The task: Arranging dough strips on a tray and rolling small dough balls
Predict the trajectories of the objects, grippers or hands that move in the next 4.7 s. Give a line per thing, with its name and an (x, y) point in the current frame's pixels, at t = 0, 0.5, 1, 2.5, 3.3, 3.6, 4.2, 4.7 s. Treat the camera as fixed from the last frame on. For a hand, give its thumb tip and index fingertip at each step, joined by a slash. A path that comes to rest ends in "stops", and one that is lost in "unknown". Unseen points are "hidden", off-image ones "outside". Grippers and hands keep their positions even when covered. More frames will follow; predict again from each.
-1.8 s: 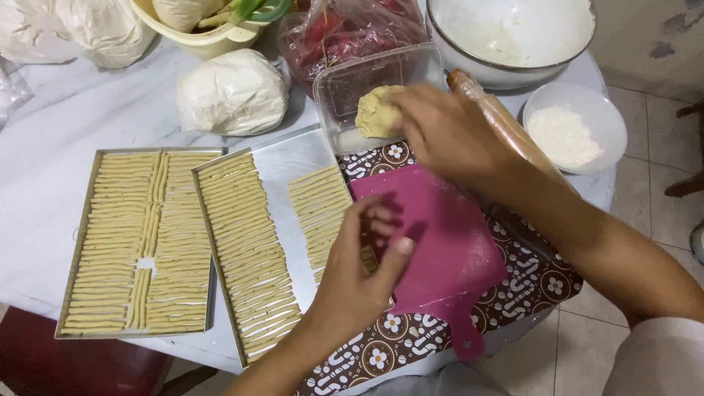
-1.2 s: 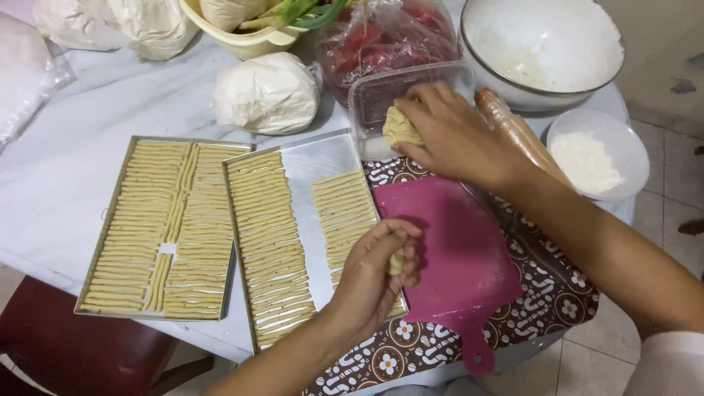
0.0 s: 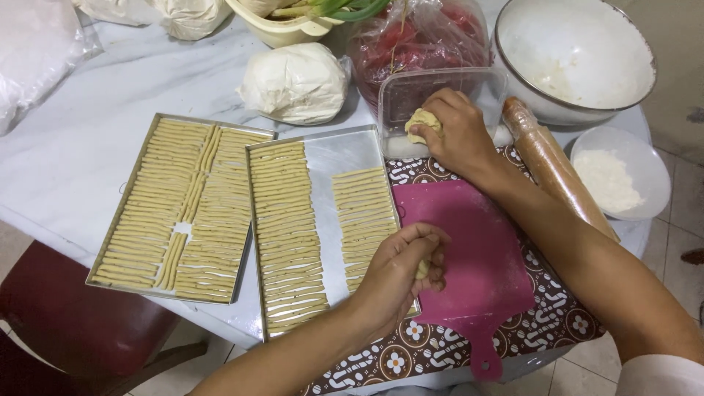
small yellow dough ball: (422, 270) (424, 270) (429, 274) (430, 277) (428, 276) (422, 268) (412, 249) (421, 279)
left hand: (437, 241)/(447, 244) (439, 243)/(450, 246) (443, 246)/(455, 251) (445, 248)/(458, 254) (442, 247)/(455, 251) (437, 236)/(449, 248) (375, 204)/(426, 212) (425, 224)/(444, 258)
right hand: (413, 126)/(422, 115) (415, 109)/(426, 102) (411, 121)/(421, 114) (409, 116)/(405, 102) (409, 116)/(404, 101) (422, 97)/(417, 82) (425, 255)/(417, 228) (420, 190)/(414, 157)

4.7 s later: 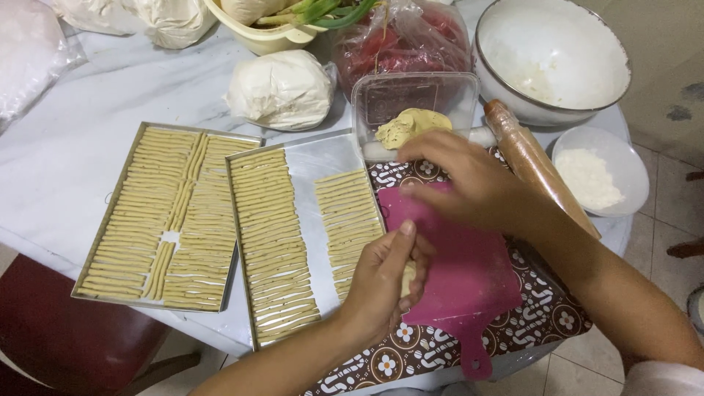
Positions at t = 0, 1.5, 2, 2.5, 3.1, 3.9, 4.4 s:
small yellow dough ball: (408, 278) (416, 288) (415, 285) (405, 270) (395, 254) (410, 277) (414, 277)
large yellow dough lump: (414, 128) (398, 130) (402, 128) (405, 130) (422, 131) (398, 132) (400, 133)
left hand: (410, 224)/(429, 257) (431, 236)/(441, 271) (429, 233)/(442, 264) (397, 217)/(430, 233) (421, 235)/(434, 229) (404, 226)/(420, 276) (412, 223)/(432, 271)
right hand: (404, 191)/(398, 159) (379, 129)/(379, 119) (379, 124)/(382, 110) (390, 122)/(383, 109) (405, 275)/(382, 199) (386, 141)/(383, 112) (392, 136)/(389, 125)

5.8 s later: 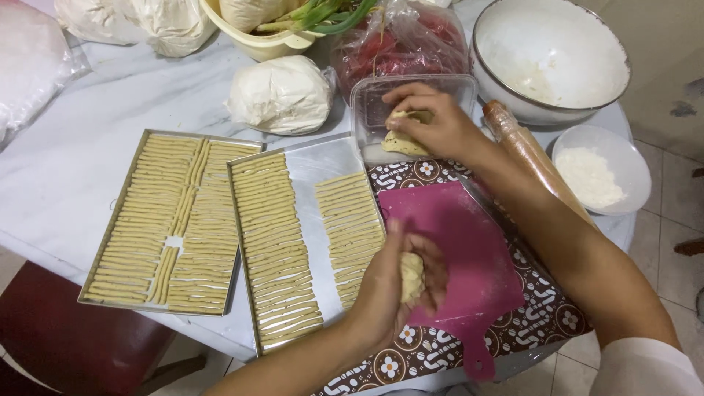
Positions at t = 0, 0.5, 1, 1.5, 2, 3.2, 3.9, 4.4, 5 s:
small yellow dough ball: (410, 276) (407, 258) (404, 270) (414, 276) (415, 280) (418, 283) (403, 251) (406, 262) (416, 279)
large yellow dough lump: (406, 135) (419, 133) (419, 133) (391, 142) (392, 141) (398, 130) (425, 133) (425, 133) (393, 139)
left hand: (392, 220)/(439, 262) (390, 223)/(429, 238) (401, 222)/(416, 243) (420, 237)/(434, 271) (427, 237)/(437, 273) (433, 240)/(439, 276) (363, 212)/(411, 222) (389, 217)/(417, 242) (433, 246)/(438, 259)
right hand: (393, 126)/(390, 124) (406, 285)/(384, 192) (415, 305)/(397, 210) (397, 155)/(374, 130) (397, 153)/(385, 140) (386, 134)/(377, 128) (421, 230)/(424, 228) (416, 296)/(405, 264) (395, 147)/(380, 124)

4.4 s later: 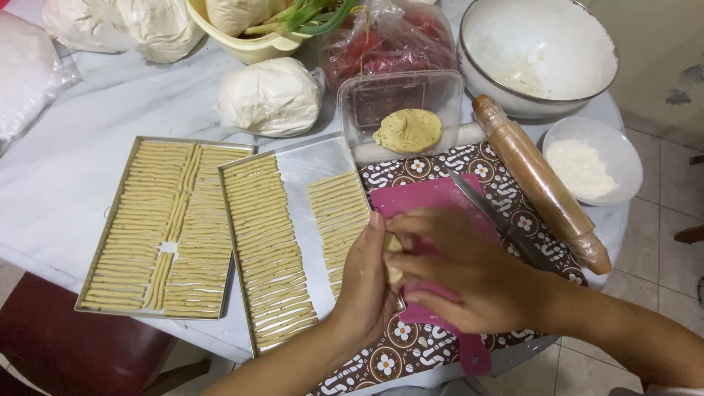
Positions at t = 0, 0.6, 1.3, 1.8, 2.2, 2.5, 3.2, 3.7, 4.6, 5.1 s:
small yellow dough ball: (393, 260) (405, 276) (403, 275) (403, 273) (400, 267) (396, 249) (402, 259) (417, 263) (409, 275) (411, 287)
large yellow dough lump: (408, 131) (381, 137) (388, 133) (393, 133) (397, 134) (411, 129) stops
dark-handled knife: (502, 222) (502, 222) (502, 222) (502, 222) (502, 222) (502, 222) (502, 222) (502, 222) (492, 205) (465, 196)
left hand: (375, 216)/(404, 239) (420, 243)/(426, 255) (423, 239)/(424, 265) (423, 240)/(426, 260) (377, 219)/(422, 238) (355, 212)/(406, 217) (406, 237)/(415, 228) (347, 218)/(419, 202) (412, 230)/(428, 250) (430, 267)/(448, 251)
right hand: (403, 293)/(389, 261) (383, 145)/(368, 123) (377, 141)/(374, 133) (374, 134)/(375, 134) (383, 129)/(377, 124) (415, 247)/(376, 182) (419, 284)/(372, 224) (401, 302)/(387, 231) (505, 256)/(515, 210) (520, 226)/(502, 183)

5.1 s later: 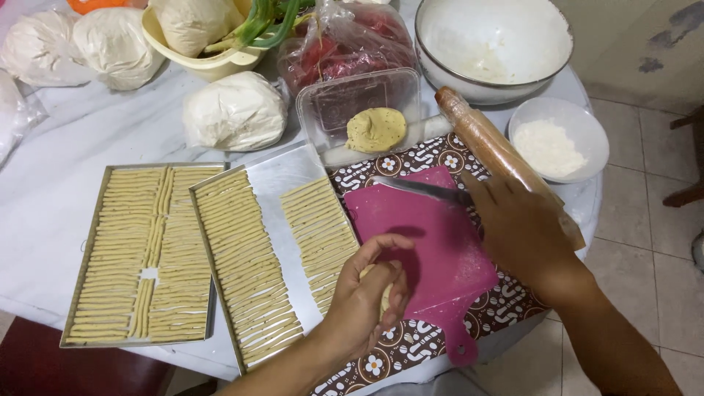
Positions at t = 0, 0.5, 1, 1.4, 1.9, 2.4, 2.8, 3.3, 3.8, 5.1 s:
small yellow dough ball: (381, 288) (383, 284) (370, 272) (378, 247) (380, 216) (373, 244) (380, 249) (387, 238) (386, 235) (380, 248)
dark-handled knife: (431, 191) (386, 166) (397, 165) stops
left hand: (397, 266)/(413, 248) (380, 244)/(406, 233) (352, 223)/(385, 211) (309, 196)/(387, 184) (345, 207)/(392, 198) (351, 203)/(380, 217) (364, 212)/(381, 195) (332, 219)/(379, 195) (381, 217)/(393, 204) (362, 222)/(384, 212)
right hand: (488, 214)/(466, 174) (434, 164)/(413, 139) (412, 173)/(404, 144) (364, 312)/(338, 226) (378, 222)/(352, 200) (394, 271)/(361, 190) (384, 298)/(351, 213) (384, 286)/(360, 227) (376, 274)/(360, 217) (406, 281)/(358, 196)

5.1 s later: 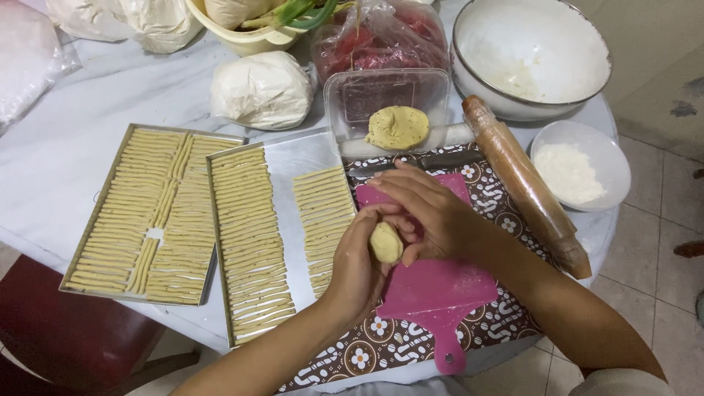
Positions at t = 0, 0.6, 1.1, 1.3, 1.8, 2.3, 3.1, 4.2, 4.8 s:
small yellow dough ball: (386, 242) (389, 238) (400, 218) (394, 218) (417, 234) (411, 223) (386, 240) (385, 221) (389, 233)
left hand: (373, 213)/(396, 207) (347, 202)/(391, 196) (381, 212)/(407, 203) (385, 210)/(405, 206) (398, 222)/(402, 207) (374, 208)/(406, 207) (384, 206)/(385, 209) (367, 200)/(407, 199) (367, 203)/(398, 209)
right hand: (409, 277)/(373, 186) (377, 279)/(366, 219) (376, 250)/(383, 201) (384, 273)/(379, 191) (384, 265)/(381, 215) (386, 254)/(387, 204) (380, 279)/(370, 212) (373, 249)/(370, 198) (371, 264)/(370, 211)

